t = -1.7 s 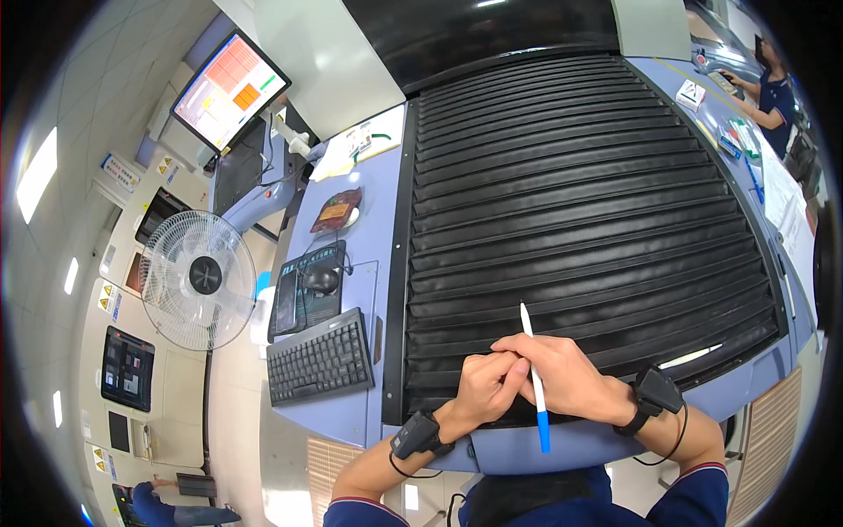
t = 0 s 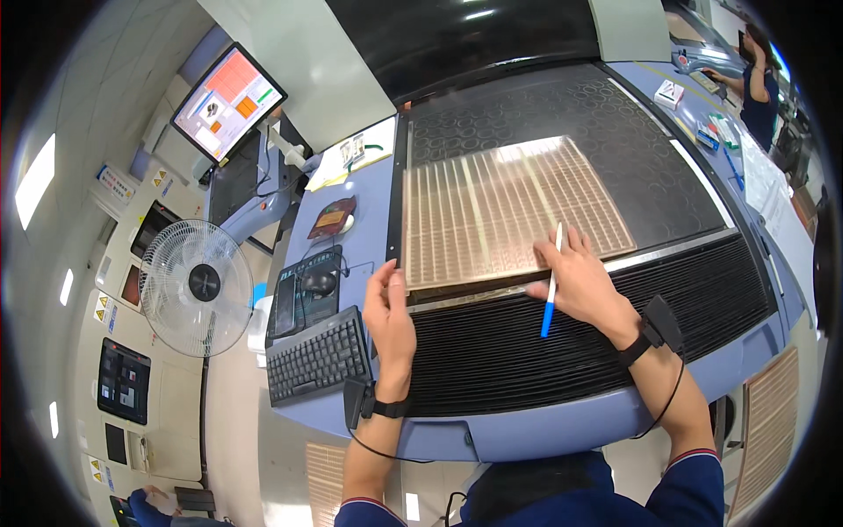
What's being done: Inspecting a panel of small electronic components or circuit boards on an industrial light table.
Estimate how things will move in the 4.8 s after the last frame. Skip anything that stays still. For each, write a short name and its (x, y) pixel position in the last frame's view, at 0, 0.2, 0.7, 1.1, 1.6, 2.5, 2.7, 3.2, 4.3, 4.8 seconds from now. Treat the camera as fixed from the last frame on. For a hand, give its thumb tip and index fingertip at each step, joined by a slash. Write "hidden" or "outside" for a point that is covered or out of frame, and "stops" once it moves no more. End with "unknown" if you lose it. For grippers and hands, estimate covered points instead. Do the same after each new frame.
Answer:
white pen with blue cap: (552, 281) (576, 249) (606, 248) (571, 290) (560, 305) (547, 310) (547, 309) (531, 351) (532, 367) (534, 367)
copper circuit panel: (508, 211) (507, 180) (559, 196) (534, 213) (516, 219) (520, 218) (520, 218) (512, 143) hidden hidden
left hand: (398, 277)/(399, 265) (385, 309)/(382, 270) (490, 312)/(472, 269) (468, 304)/(443, 281) (453, 308)/(431, 294) (308, 385)/(292, 384) (336, 364)/(332, 352) (510, 365)/(502, 316) (495, 374)/(492, 354) (510, 396)/(510, 384)
right hand: (533, 291)/(547, 259) (556, 229)/(570, 214) (575, 235)/(556, 249) (559, 280)/(564, 260) (542, 300)/(558, 280) (531, 308)/(543, 280) (533, 304)/(542, 276) (504, 339)/(498, 331) (494, 360)/(488, 351) (503, 363)/(495, 346)

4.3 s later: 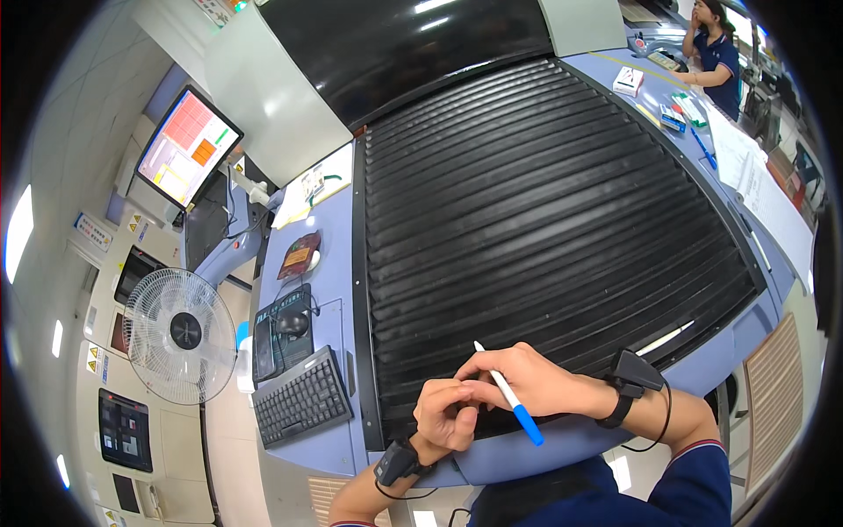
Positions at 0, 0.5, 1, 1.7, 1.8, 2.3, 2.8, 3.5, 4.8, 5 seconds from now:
white pen with blue cap: (507, 391) (509, 391) (508, 389) (509, 390) (510, 391) (515, 378) (513, 381) (517, 376) stops
left hand: (470, 403)/(463, 385) (485, 425)/(487, 410) (492, 414)/(489, 407) (493, 407)/(488, 407) (494, 408)/(488, 409) (502, 430)/(494, 413) (509, 429)/(512, 409) (501, 420)/(508, 406) stops
right hand: (466, 390)/(461, 379) (476, 391)/(468, 373) (483, 386)/(471, 370) (482, 389)/(472, 378) (482, 389)/(472, 378) (488, 383)/(475, 367) (482, 384)/(477, 368) (491, 380)/(480, 371) stops

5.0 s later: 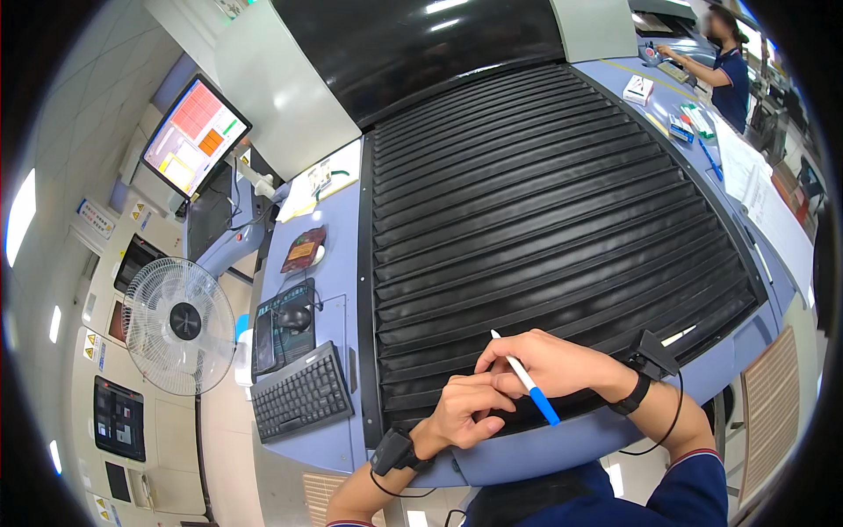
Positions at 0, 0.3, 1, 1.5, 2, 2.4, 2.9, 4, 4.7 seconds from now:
white pen with blue cap: (523, 375) (521, 380) (520, 377) (522, 373) (544, 307) (540, 287) (535, 403) (625, 382) (616, 387)
copper circuit panel: hidden hidden hidden (434, 108) (434, 108) (473, 243) (384, 341) (441, 379) (442, 381)
left hand: (500, 422)/(508, 406) (499, 421)/(509, 405) (507, 437)/(516, 412) (505, 429)/(514, 406) (433, 326)/(422, 310) (411, 314)/(387, 301) (410, 400)/(378, 366) (375, 475)/(339, 454) (359, 476)/(330, 457)
right hand: (498, 381)/(485, 371) (497, 381)/(485, 371) (501, 381)/(487, 369) (498, 376)/(488, 367) (530, 308)/(515, 285) (524, 297)/(528, 260) (515, 394)/(522, 339) (581, 377)/(580, 374) (575, 381)/(573, 378)

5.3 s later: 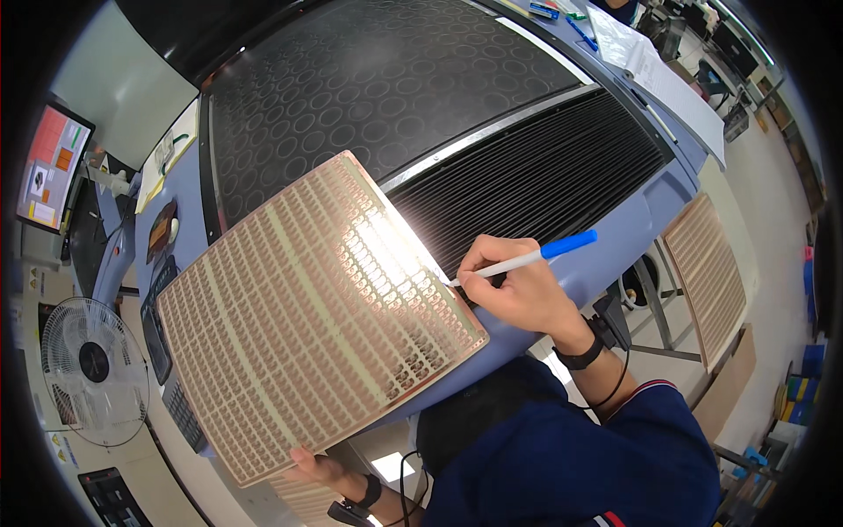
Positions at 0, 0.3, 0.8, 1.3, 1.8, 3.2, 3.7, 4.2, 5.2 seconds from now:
white pen with blue cap: (522, 261) (535, 246) (574, 218) (558, 208) (566, 210) (700, 244) (679, 320) (784, 326) (567, 311)
copper circuit panel: (316, 316) (316, 313) (215, 411) (335, 503) (336, 493) (305, 493) stops
copper circuit panel: (706, 277) (706, 277) (706, 277) (706, 277) (706, 277) (706, 277) (707, 279) (793, 152) (485, 46)
left hand: (289, 448)/(261, 441) (291, 443)/(270, 431) outside (392, 516)/(388, 516) (385, 510)/(383, 508) (253, 497)/(248, 481) (212, 421)/(233, 403) (238, 404)/(254, 400) (249, 412)/(263, 407)
right hand: (468, 277)/(470, 278) (473, 263)/(477, 264) (531, 213)/(527, 219) (516, 206)/(512, 214) (522, 209)/(518, 214) (696, 206)/(676, 186) (682, 310)/(694, 300) (790, 267)/(790, 254) (516, 213)/(483, 216)

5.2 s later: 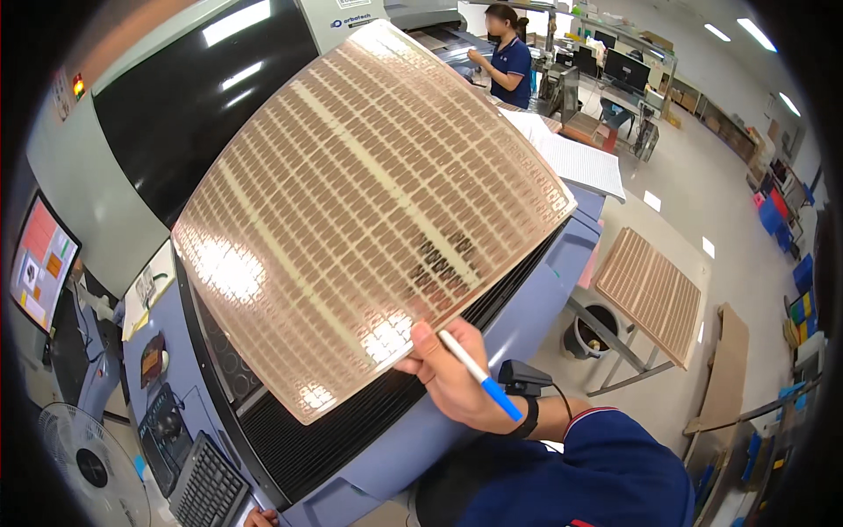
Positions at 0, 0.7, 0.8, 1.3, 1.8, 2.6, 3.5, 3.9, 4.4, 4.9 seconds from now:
white pen with blue cap: (477, 373) (375, 311) (356, 330) (297, 329) (319, 363) (330, 365) (349, 375) (351, 377) (351, 384) (349, 388)
copper circuit panel: (369, 217) (296, 303) (274, 312) (272, 284) (273, 296) (255, 283) hidden hidden hidden hidden
left hand: (255, 516)/(268, 513) (258, 513)/(263, 508) (259, 515)/(264, 510) (259, 513)/(264, 508) (258, 514)/(261, 508) (284, 395)/(292, 390) (360, 447)/(359, 438) (364, 444)/(366, 439) (370, 438)/(363, 436) (370, 430)/(364, 432)
right hand: (417, 318)/(399, 326) (345, 323)/(337, 327) (332, 344)/(319, 344) (287, 339)/(289, 320) (309, 377)/(301, 346) (309, 361)/(300, 348) (328, 386)/(320, 380) (333, 389)/(322, 382) (332, 399)/(321, 388) (331, 396)/(322, 387)

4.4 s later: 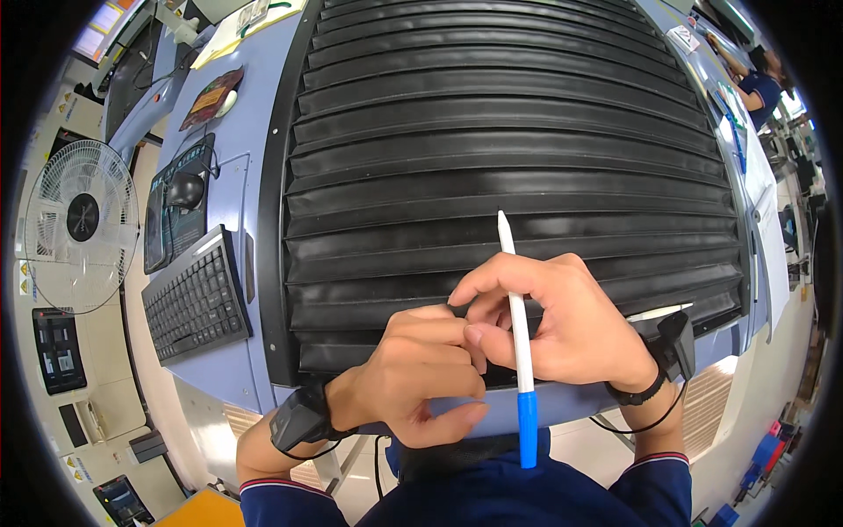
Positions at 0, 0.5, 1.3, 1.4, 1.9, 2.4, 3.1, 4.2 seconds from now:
white pen with blue cap: (520, 337) (509, 333) (527, 328) (529, 327) (570, 299) (597, 246) (591, 245) (503, 276)
left hand: (476, 406)/(469, 396) (477, 386)/(469, 382) (481, 377)/(493, 358) (481, 374)/(491, 362) (510, 343)/(496, 342) (524, 310)/(492, 319) (511, 293)/(491, 309) (472, 331)/(478, 324)
right hand: (475, 334)/(467, 301) (473, 324)/(466, 297) (483, 295)/(466, 283) (483, 296)/(466, 286) (498, 271)/(490, 260) (529, 215)/(521, 213) (527, 210)/(516, 208) (461, 276)/(460, 233)

